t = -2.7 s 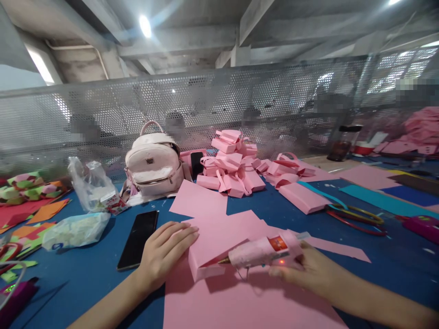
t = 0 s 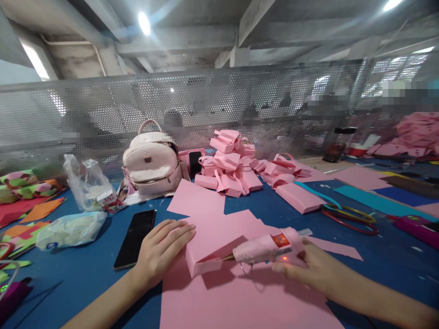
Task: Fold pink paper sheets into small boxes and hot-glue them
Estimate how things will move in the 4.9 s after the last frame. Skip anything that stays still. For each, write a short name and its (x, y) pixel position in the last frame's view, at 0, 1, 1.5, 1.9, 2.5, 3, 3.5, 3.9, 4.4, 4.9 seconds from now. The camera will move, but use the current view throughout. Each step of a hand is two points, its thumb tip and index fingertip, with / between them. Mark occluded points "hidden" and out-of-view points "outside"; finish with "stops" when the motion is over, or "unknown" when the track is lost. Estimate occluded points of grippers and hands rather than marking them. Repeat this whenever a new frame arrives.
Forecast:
pink hot glue gun: (272, 249) (270, 243) (283, 243) (283, 192) (282, 204) (284, 203) stops
partly folded pink paper box: (211, 243) (209, 243) (204, 233) (191, 210) (198, 222) (225, 226) (220, 207) (220, 213) (225, 220) (227, 227)
left hand: (184, 245)/(194, 233) (183, 244)/(194, 232) (181, 234)/(190, 224) (177, 226)/(175, 215) (185, 233)/(185, 218) (203, 232)/(203, 214) (198, 207)/(210, 197) (188, 207)/(204, 204) (204, 221)/(208, 204) (208, 227)/(208, 204)
right hand: (264, 263)/(253, 253) (267, 265)/(257, 261) (272, 256)/(264, 251) (273, 198)/(273, 205) (283, 199)/(294, 209) (257, 220)/(249, 203) (238, 195)/(242, 204) (237, 203)/(239, 211) (239, 210)/(240, 215) (241, 221)/(237, 223)

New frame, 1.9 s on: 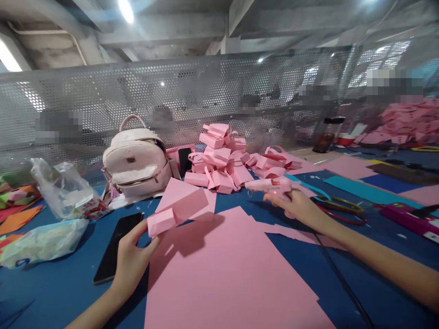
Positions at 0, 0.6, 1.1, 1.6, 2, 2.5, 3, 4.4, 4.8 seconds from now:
pink hot glue gun: (274, 186) (275, 198) stops
partly folded pink paper box: (178, 212) (185, 225) (210, 231) (206, 209) (207, 215) (211, 223) (213, 231) stops
left hand: (162, 231)/(161, 219) (170, 238)/(169, 221) (187, 238)/(187, 218) (180, 212)/(197, 197) (171, 211)/(191, 205) (188, 226)/(196, 204) (191, 233)/(196, 205) (186, 224)/(201, 209) (184, 224)/(200, 210)
right hand: (263, 195)/(264, 202) (274, 195)/(285, 204) (244, 223)/(236, 204) (224, 195)/(229, 204) (224, 204)/(227, 212) (226, 211)/(227, 216) (227, 225)/(222, 228) (227, 234)/(215, 238) (225, 236)/(215, 243)

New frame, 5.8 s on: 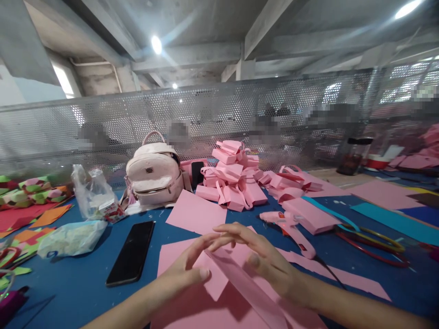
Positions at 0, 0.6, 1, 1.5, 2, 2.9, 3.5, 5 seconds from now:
left hand: (208, 268)/(218, 236) (213, 273)/(222, 236) (214, 276)/(224, 237) (215, 279)/(225, 237) (216, 283)/(225, 239) (213, 276)/(222, 237) (209, 271)/(218, 235) (210, 273)/(219, 236)
right hand: (246, 260)/(216, 230) (243, 256)/(214, 237) (243, 255)/(214, 242) (242, 254)/(213, 245) (241, 254)/(214, 243) (237, 249)/(215, 239) (237, 252)/(215, 244) (233, 252)/(214, 246)

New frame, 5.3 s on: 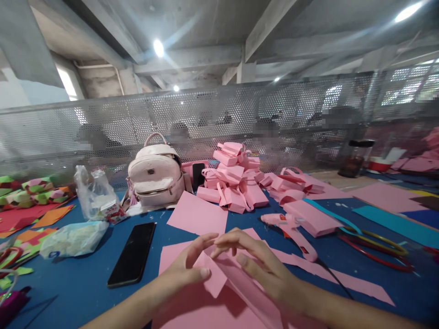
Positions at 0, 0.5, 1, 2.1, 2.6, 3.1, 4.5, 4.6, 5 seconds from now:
partly folded pink paper box: (231, 272) (223, 266) (223, 268) (222, 267) (222, 267) (221, 267) (218, 269) stops
left hand: (208, 269)/(217, 236) (203, 261)/(209, 230) (202, 260)/(208, 230) (203, 259)/(209, 230) (202, 258)/(209, 231) (202, 260)/(208, 232) (205, 266)/(211, 232) stops
right hand: (233, 253)/(214, 247) (231, 263)/(209, 248) (234, 270)/(210, 258) (237, 272)/(210, 263) (236, 270)/(211, 262) (235, 270)/(209, 260) (230, 286)/(203, 252) (231, 289)/(203, 253) (228, 302)/(203, 253)

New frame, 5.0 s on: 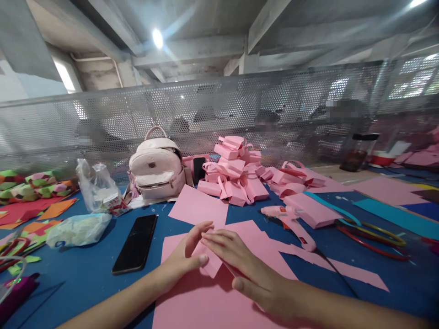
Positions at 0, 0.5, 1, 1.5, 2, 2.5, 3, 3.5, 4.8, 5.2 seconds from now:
right hand: (229, 286)/(204, 242) (229, 304)/(201, 251) (227, 312)/(198, 256) (227, 319)/(197, 261) (226, 310)/(199, 256) (226, 305)/(199, 254) (224, 309)/(199, 255) (224, 296)/(202, 244) (223, 303)/(198, 249) (224, 284)/(202, 246)

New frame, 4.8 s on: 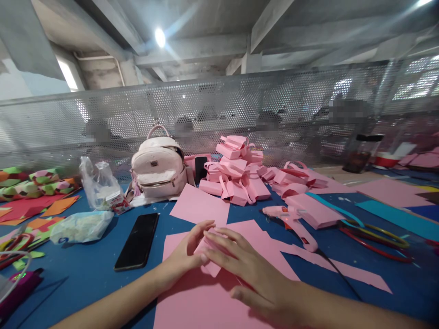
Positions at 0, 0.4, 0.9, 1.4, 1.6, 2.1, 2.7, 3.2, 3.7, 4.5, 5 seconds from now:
right hand: (226, 301)/(201, 248) (226, 282)/(204, 245) unknown

